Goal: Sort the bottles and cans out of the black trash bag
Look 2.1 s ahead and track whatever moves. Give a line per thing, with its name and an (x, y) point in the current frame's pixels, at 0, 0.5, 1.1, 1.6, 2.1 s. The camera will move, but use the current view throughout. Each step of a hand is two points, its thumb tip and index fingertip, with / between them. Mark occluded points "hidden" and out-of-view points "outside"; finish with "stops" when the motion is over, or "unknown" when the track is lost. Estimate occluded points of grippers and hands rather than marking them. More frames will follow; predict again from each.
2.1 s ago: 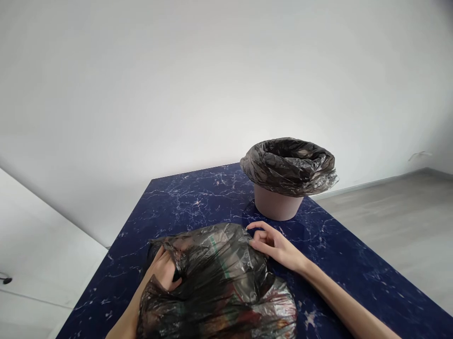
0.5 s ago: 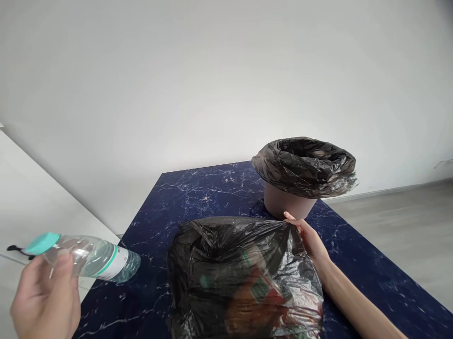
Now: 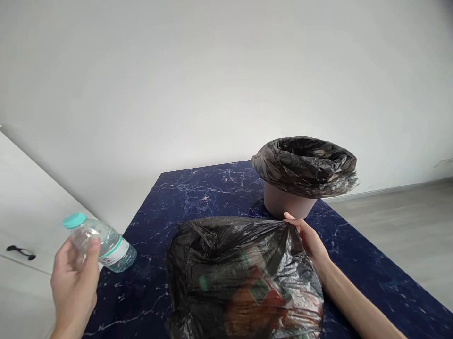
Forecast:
left hand: (102, 235)/(82, 230) (126, 269)/(126, 260) (188, 280)/(199, 265) (190, 286)/(197, 272) (197, 280)/(207, 271)

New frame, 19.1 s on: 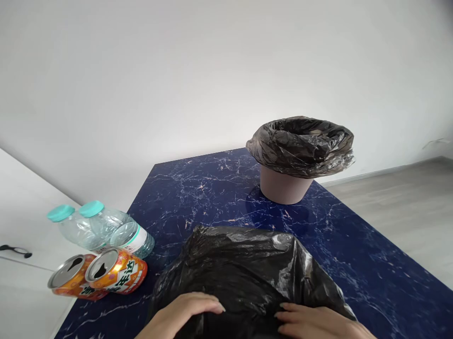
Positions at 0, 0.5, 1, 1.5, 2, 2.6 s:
black trash bag: hidden (246, 287) (251, 284) (250, 288) (244, 282) (244, 274)

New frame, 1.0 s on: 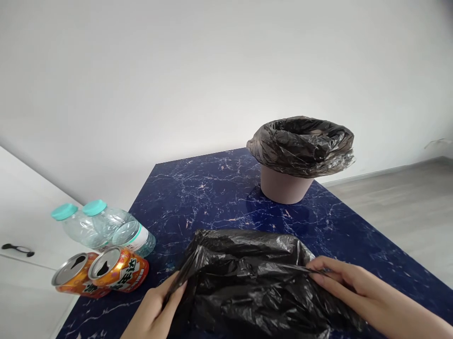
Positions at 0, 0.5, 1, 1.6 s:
black trash bag: (251, 282) (251, 285) (245, 280) (245, 272)
right hand: (312, 275)/(301, 273) (304, 255)/(297, 256) (303, 255)/(297, 244) (255, 269)/(251, 237)

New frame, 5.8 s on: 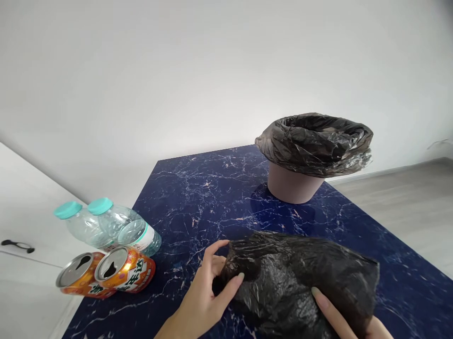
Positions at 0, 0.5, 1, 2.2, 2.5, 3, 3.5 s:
black trash bag: (297, 284) (290, 284) (288, 283) (283, 277) (279, 274) (272, 266) (262, 252)
left hand: (236, 273)/(227, 242) (232, 265)/(224, 242) (235, 272)/(231, 245) (231, 277)/(244, 258) (246, 290)/(258, 268) (247, 290)/(257, 259) (244, 285)/(250, 249)

